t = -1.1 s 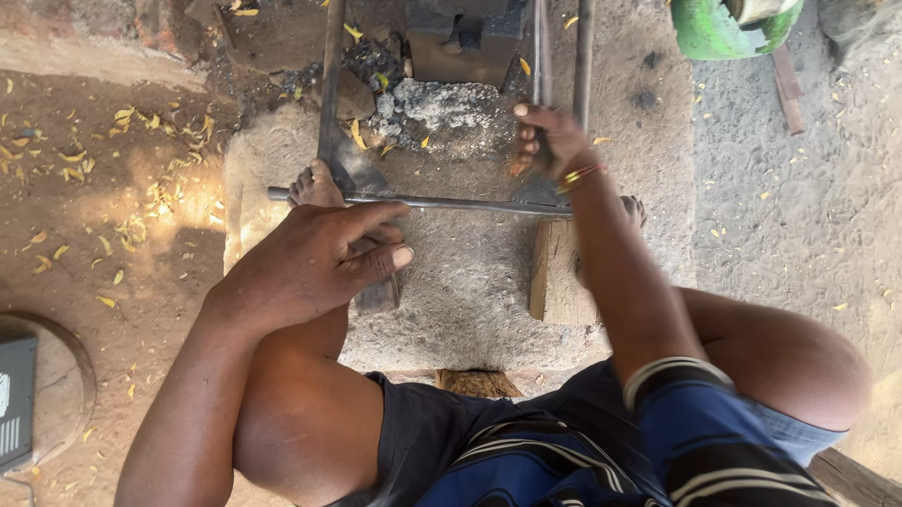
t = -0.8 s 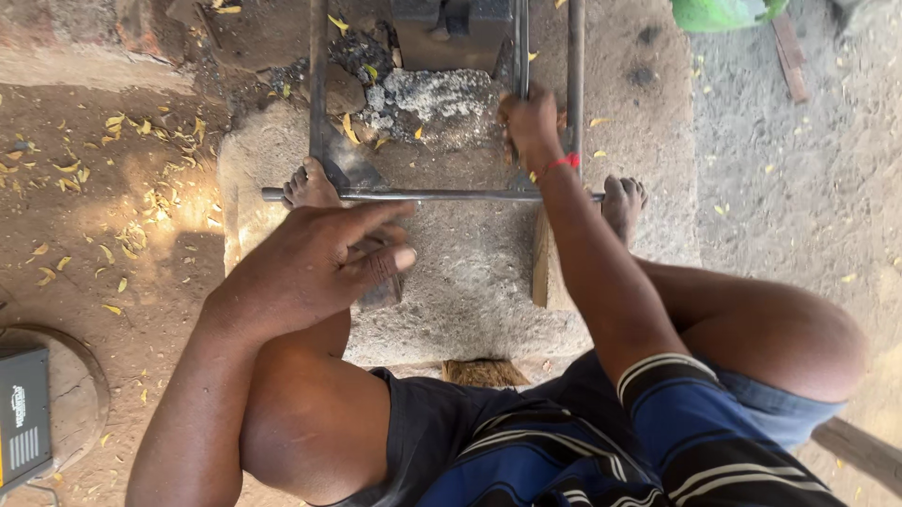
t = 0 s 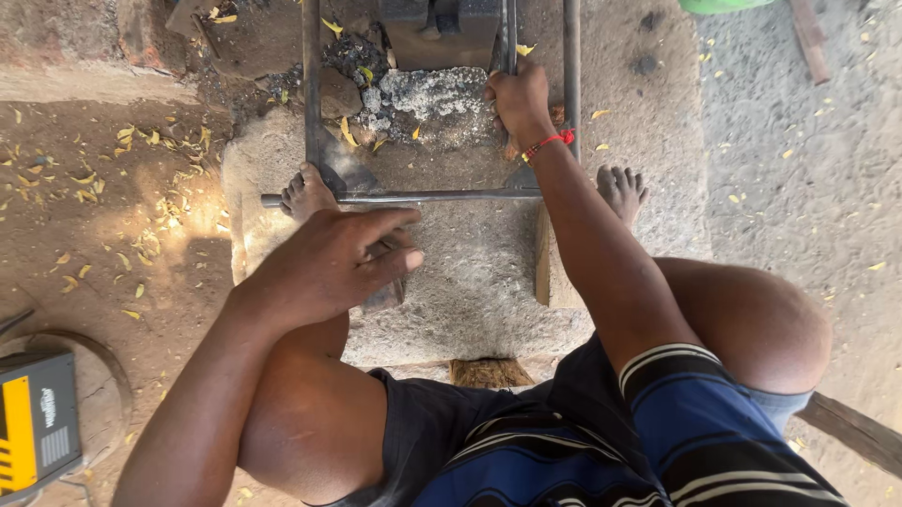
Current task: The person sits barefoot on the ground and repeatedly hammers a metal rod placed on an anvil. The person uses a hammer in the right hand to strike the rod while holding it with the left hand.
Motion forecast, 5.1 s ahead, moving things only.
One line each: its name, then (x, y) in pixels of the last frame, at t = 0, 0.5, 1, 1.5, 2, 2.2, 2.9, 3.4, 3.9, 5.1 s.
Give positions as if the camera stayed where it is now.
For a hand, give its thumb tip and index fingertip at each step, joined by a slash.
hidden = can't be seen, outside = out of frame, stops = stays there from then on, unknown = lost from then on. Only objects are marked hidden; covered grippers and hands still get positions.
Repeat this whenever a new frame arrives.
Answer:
long metal tongs: (509, 35) (501, 44) (500, 29) (518, 34) (541, 41) (553, 46) (568, 76) (582, 98) (582, 107) (551, 59)
left hand: (419, 262)/(415, 215) (474, 100)/(450, 96) (504, 55)/(508, 67) (525, 68)/(526, 86) (549, 85)/(548, 105) (562, 87)/(564, 105) (582, 121)/(583, 143) (606, 139)/(603, 157) (606, 156)/(605, 172) (569, 98)/(568, 123)
right hand: (493, 75)/(491, 76) (494, 92)/(499, 51) (492, 71)/(489, 54) (515, 83)/(507, 79) (537, 100)/(530, 104) (546, 101)/(538, 104) (566, 135)/(555, 142) (583, 153)/(575, 161) (582, 168)/(577, 179) (551, 115)/(544, 127)

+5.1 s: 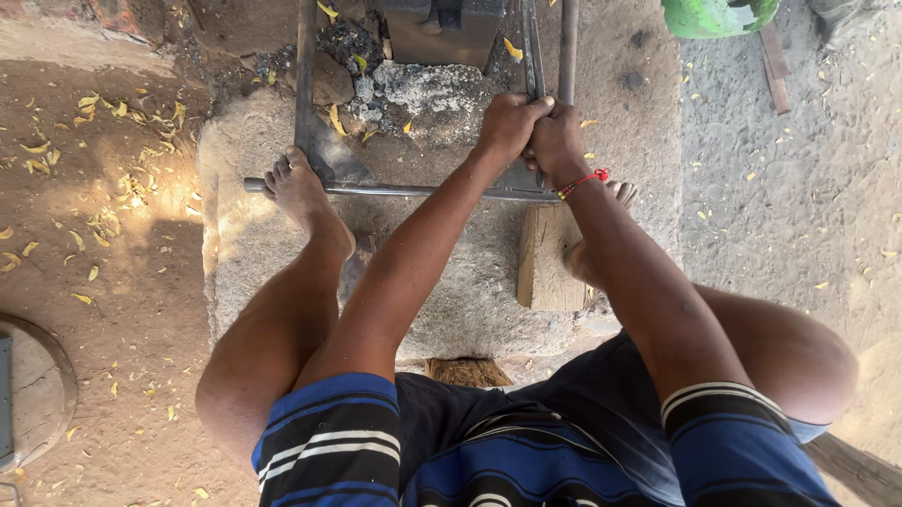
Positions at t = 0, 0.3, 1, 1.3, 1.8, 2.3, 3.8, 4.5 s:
long metal tongs: (534, 59) (523, 38) (527, 51) (534, 50) (541, 52) (548, 59) (570, 85) (553, 48)
left hand: (549, 98)/(547, 123) (532, 75)/(533, 99) (536, 69)/(538, 89) (544, 84)/(544, 105) (554, 88)/(554, 109) (566, 92)/(567, 122) (587, 127)/(583, 157) (500, 153)/(497, 138)
right hand: (531, 114)/(524, 125) (517, 90)/(508, 97) (526, 81)/(515, 86) (527, 99)/(517, 108) (537, 104)/(530, 116) (545, 114)/(539, 127) (570, 140)/(560, 148) (550, 120)/(552, 117)

